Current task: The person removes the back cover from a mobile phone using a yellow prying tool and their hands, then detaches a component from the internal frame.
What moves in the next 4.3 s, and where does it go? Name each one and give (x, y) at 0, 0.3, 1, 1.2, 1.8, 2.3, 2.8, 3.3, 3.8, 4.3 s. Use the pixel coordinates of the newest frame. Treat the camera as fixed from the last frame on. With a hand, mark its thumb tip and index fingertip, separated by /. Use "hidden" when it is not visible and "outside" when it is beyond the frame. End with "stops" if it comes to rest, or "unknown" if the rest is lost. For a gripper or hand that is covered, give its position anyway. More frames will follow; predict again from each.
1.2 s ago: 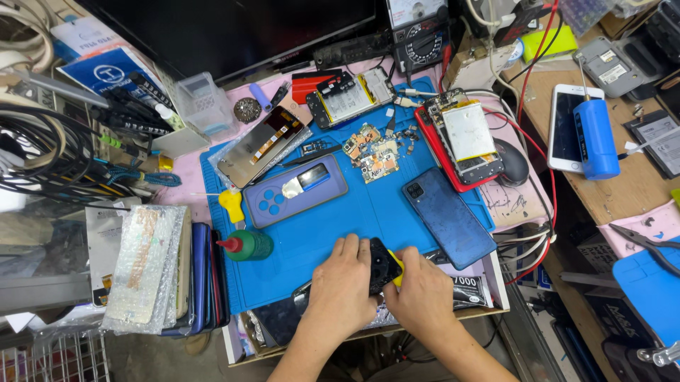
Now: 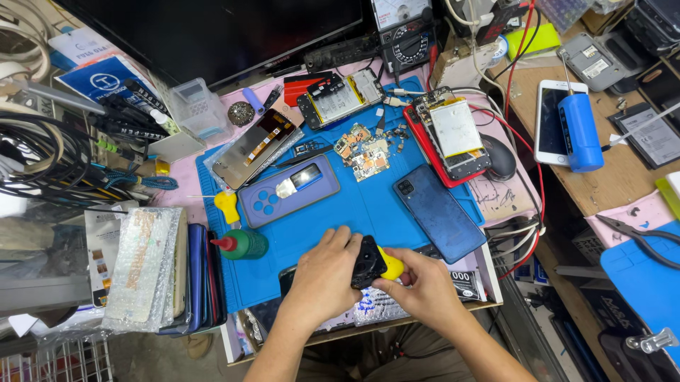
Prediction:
yellow prying tool: (390, 265) (386, 266) (387, 260) (386, 257) (379, 263) (379, 261) (381, 249) (392, 231) stops
black phone body: (335, 273) (333, 271) (332, 271) (331, 271) (329, 268) (329, 271) (336, 281) (337, 270) (333, 280) (321, 272)
black phone back cover: (338, 270) (337, 268) (335, 268) (334, 267) (332, 264) (329, 265) (328, 254) (323, 237) hidden hidden
left hand: (354, 298)/(357, 238) (352, 293)/(355, 237) (354, 297)/(353, 235) (355, 302)/(355, 238) (353, 265)/(353, 234) (358, 262)/(355, 238) (351, 247)/(357, 237) (348, 235)/(351, 221) (355, 243)/(354, 228) (353, 241)/(351, 242)
right hand: (375, 285)/(385, 249) (366, 284)/(384, 250) (372, 274)/(382, 245) (371, 271)/(384, 244) (366, 273)/(380, 244) (370, 269)/(381, 241) (375, 263)/(384, 234) (380, 248)/(401, 218) (381, 273)/(370, 244) (378, 273)/(367, 252)

